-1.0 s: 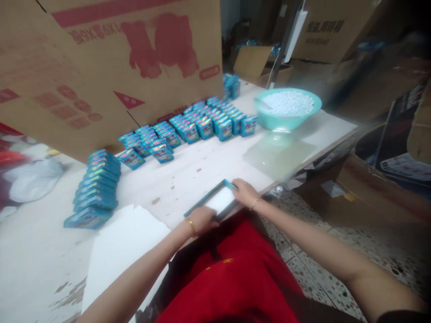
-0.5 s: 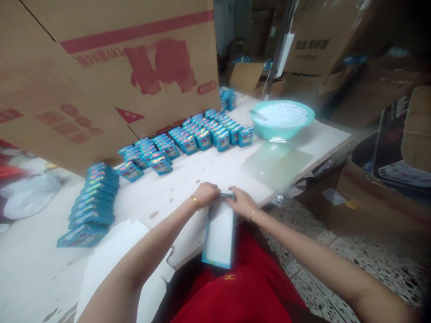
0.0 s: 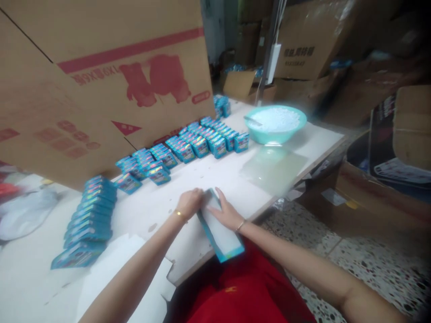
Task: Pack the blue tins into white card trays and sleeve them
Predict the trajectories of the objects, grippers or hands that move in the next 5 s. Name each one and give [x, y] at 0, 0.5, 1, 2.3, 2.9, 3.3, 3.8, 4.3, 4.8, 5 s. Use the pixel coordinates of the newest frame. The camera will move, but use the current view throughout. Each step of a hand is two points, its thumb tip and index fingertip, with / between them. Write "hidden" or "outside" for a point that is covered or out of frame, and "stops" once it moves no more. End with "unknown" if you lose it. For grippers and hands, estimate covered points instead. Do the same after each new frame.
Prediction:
blue-edged white card tray: [220, 226] [217, 207] [228, 186] [225, 188] [222, 184] [222, 184] [222, 184] [229, 190] [224, 185] [222, 182]
bunch of blue tins: [217, 145] [217, 145] [218, 141] [228, 163] [225, 161] stops
bunch of blue tins: [236, 141] [236, 141] [236, 141] [236, 141] [233, 142] [233, 143] [225, 144] [211, 187] [225, 189] [223, 186]
left hand: [203, 199]/[203, 197] [206, 178]/[209, 172] [225, 145]/[218, 129] [234, 162]/[232, 140] [240, 139]/[237, 124] [238, 144]/[237, 128] [230, 144]/[225, 123] [215, 192]/[199, 156] [227, 196]/[228, 164] [226, 192]/[227, 164]
right hand: [214, 205]/[216, 189] [228, 199]/[224, 185] [236, 190]/[242, 172] [239, 191]/[239, 171] [231, 185]/[241, 169] [231, 184]/[241, 168] [230, 185]/[239, 169] [236, 185]/[236, 173] [240, 185]/[234, 177] [237, 189]/[231, 182]

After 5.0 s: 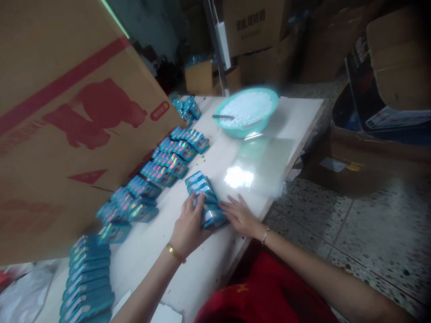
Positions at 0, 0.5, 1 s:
left hand: [213, 225]/[203, 193] [208, 226]/[208, 204] [209, 230]/[208, 213]

